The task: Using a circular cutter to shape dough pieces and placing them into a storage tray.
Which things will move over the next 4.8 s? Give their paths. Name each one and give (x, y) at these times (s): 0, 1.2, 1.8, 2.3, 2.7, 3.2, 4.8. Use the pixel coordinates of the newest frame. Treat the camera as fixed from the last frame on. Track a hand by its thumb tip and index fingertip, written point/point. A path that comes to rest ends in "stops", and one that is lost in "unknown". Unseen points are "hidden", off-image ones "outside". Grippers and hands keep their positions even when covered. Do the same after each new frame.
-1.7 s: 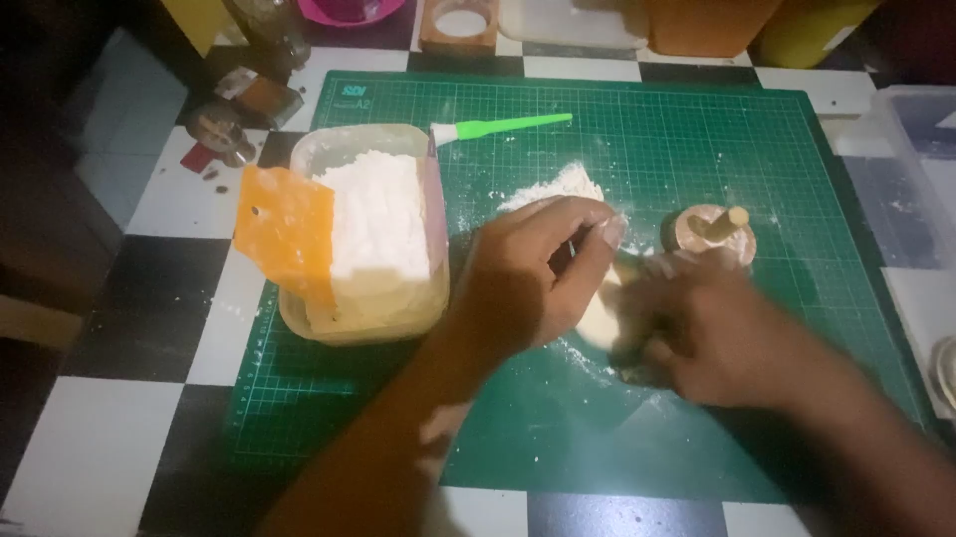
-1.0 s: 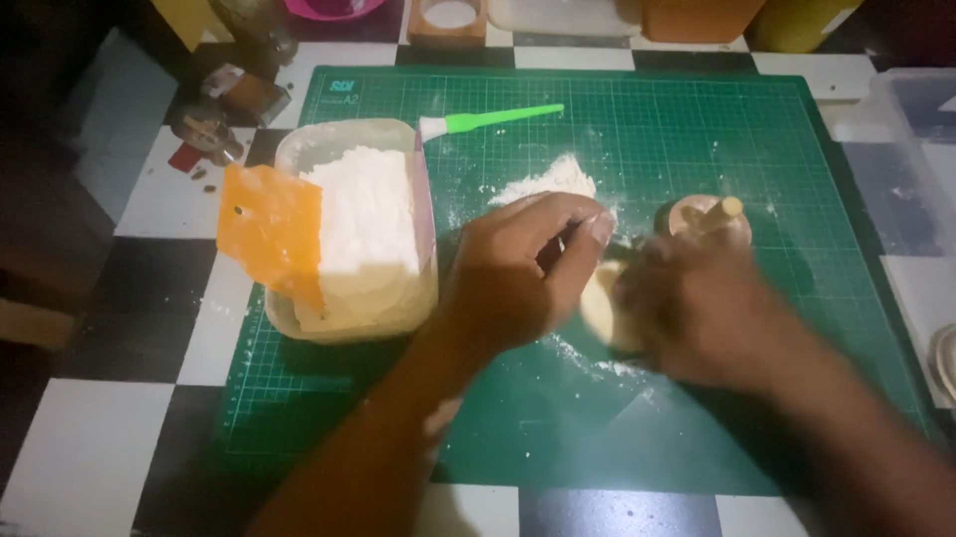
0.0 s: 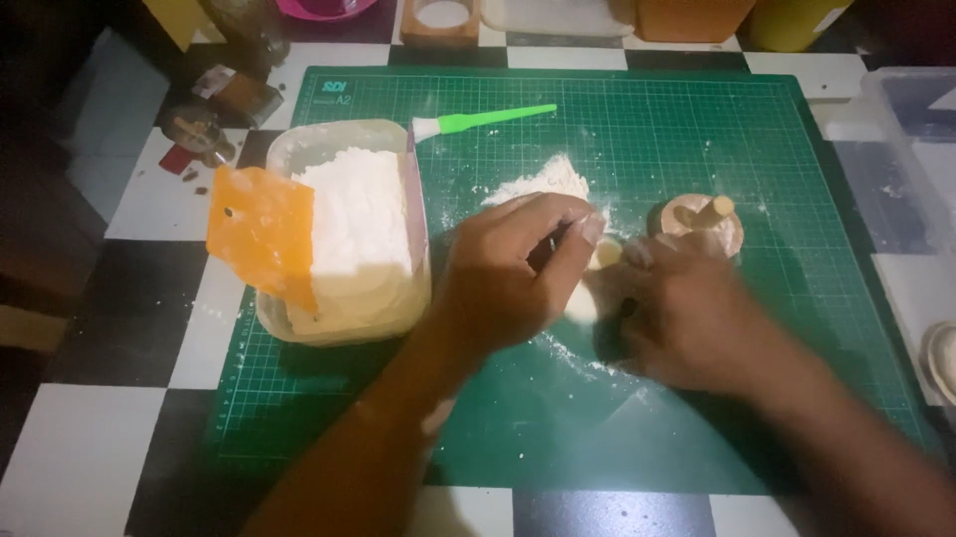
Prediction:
round wooden press with handle: (701, 225) (692, 224) (604, 286) (612, 286) (717, 286) (684, 321) (721, 282)
dough ring with centre hole: (595, 283) (608, 303) stops
left hand: (590, 229)/(594, 235) (587, 224)/(590, 232) (592, 229)/(599, 220) (593, 234)/(603, 228) (575, 237)/(571, 236) (551, 278)/(546, 284) outside
right hand: (617, 342)/(624, 329) (693, 225)/(716, 223) (609, 284)/(603, 271) (602, 273)/(602, 270) (699, 277)/(725, 296) (660, 318)/(668, 323) unknown

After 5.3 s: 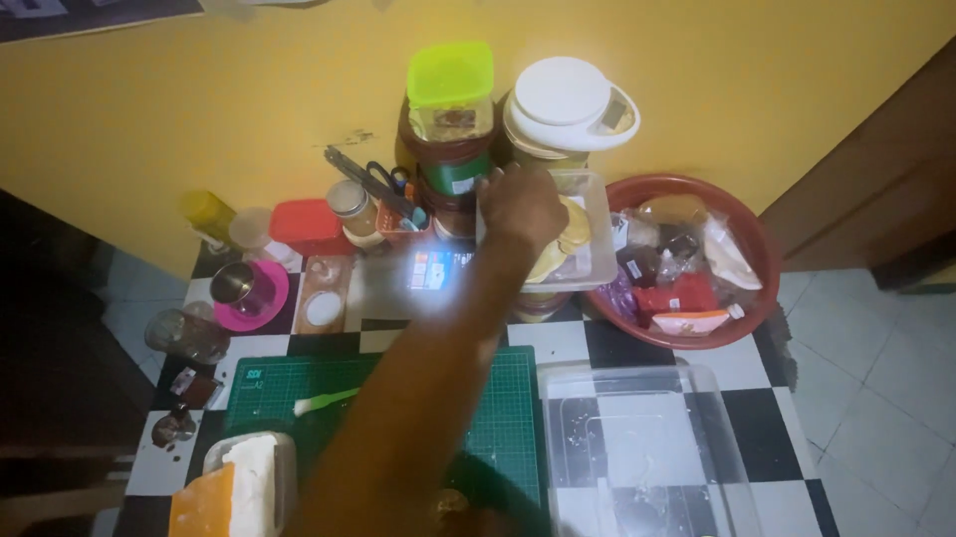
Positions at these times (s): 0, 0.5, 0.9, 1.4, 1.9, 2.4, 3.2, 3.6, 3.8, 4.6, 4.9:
dough ring with centre hole: (450, 504) (450, 504) (450, 504) (403, 512) (406, 531) outside outside outside outside outside outside
yellow plastic dough holder disc: (566, 228) (550, 203) (362, 470) (265, 515) (290, 525) outside outside outside outside outside outside
left hand: (560, 203)/(543, 193) (542, 191)/(534, 195) (350, 451)/(353, 442) (256, 527)/(275, 514) outside/(287, 518) outside/(312, 522) outside/(308, 533) outside/(311, 532) outside/(316, 531) outside/(399, 516) outside/(503, 521)

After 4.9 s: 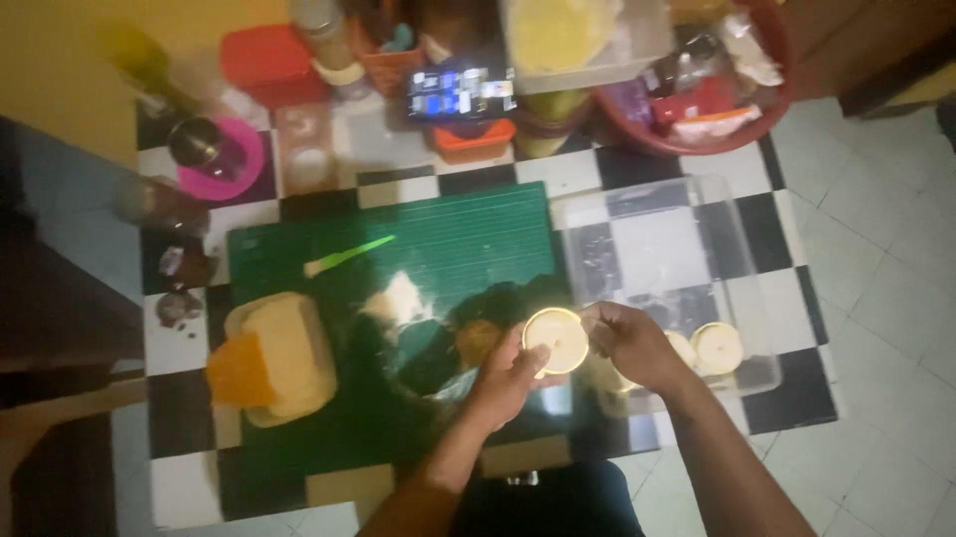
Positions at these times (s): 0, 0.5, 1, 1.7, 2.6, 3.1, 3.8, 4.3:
dough ring with centre hole: (556, 342) (614, 297) (604, 306) stops
yellow plastic dough holder disc: (556, 342) (612, 300) (602, 308) stops
orange dough scraper: (239, 371) (239, 371) (239, 371) (239, 371) (239, 371) (237, 359) (243, 347) (253, 366)
purple dough scraper: (313, 333) (313, 333) (313, 333) (313, 333) (313, 333) (318, 332) (329, 330) (382, 305)
left hand: (543, 349)/(536, 325) (529, 367)/(521, 353) (517, 403)/(508, 387) (528, 409)/(520, 392) (344, 441)/(343, 425) (208, 397)/(197, 377) (206, 381)/(188, 354) (184, 489)/(170, 470)
right hand: (595, 327)/(575, 323) (633, 266)/(628, 279) (616, 276)/(607, 283) (619, 276)/(610, 280) (426, 334)/(419, 324) (300, 356)/(318, 348) (307, 339)/(325, 329) (477, 317)/(470, 313)

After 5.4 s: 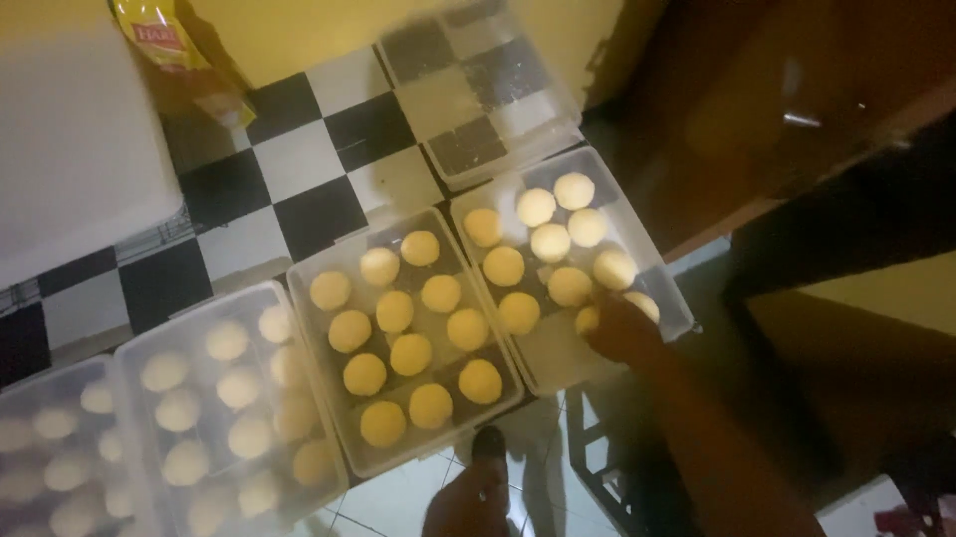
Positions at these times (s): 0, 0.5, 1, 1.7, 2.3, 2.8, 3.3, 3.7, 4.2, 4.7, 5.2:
round dough piece: (592, 321) (580, 337) (720, 397) outside outside outside outside outside outside outside outside
right hand: (587, 331)/(594, 293) (579, 348)/(581, 322) (706, 408)/(719, 387) outside outside outside outside outside outside outside outside

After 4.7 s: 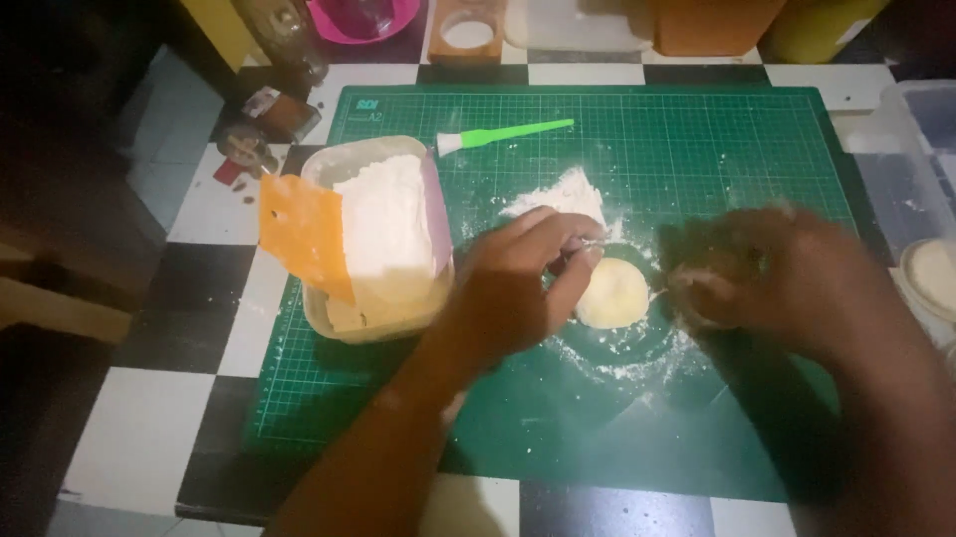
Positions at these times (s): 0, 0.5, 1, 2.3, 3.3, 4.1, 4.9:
round wooden press with handle: (708, 291) (695, 263) (600, 292) (595, 309) (610, 298) (593, 290) (594, 312)
left hand: (591, 252)/(599, 231) (558, 259)/(546, 230) (565, 258)/(561, 222) (568, 249)/(568, 221) stops
right hand: (698, 284)/(710, 233) (697, 260)/(704, 260) (610, 294)/(601, 282) (593, 311)/(591, 295) (612, 296)/(607, 284) (592, 294)/(583, 286) (594, 311)/(597, 303)

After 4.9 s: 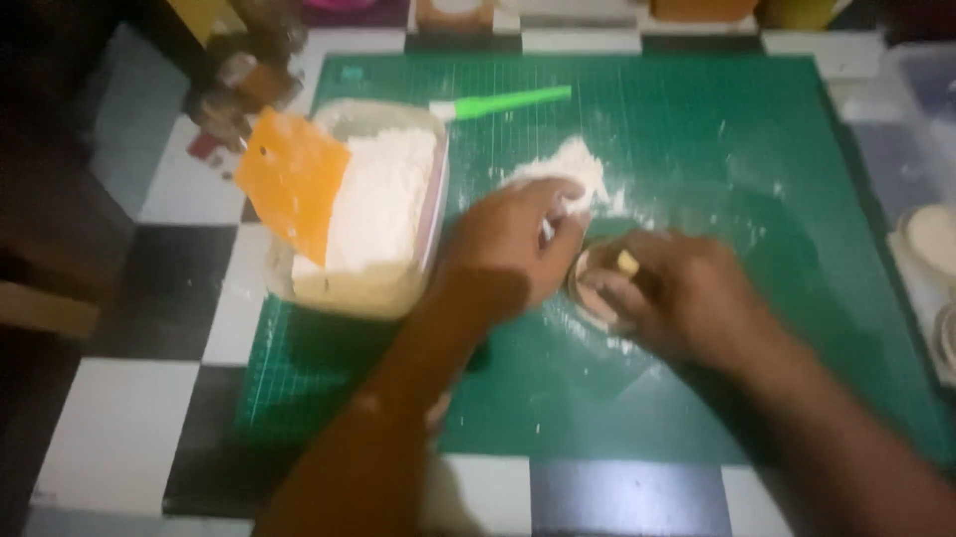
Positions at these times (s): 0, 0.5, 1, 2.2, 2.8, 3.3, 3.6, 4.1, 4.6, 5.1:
round wooden press with handle: (608, 283) (662, 257) (654, 261) (629, 290) (653, 270) (633, 284) (655, 260) (613, 276) (623, 286) (679, 257)
right hand: (604, 285)/(606, 277) (652, 260)/(641, 252) (642, 250)/(628, 264) (627, 280)/(621, 269) (633, 256)/(634, 253) (633, 268)/(632, 264) (650, 242)/(641, 250) (600, 275)/(604, 265) (622, 294)/(622, 280) (670, 242)/(654, 243)

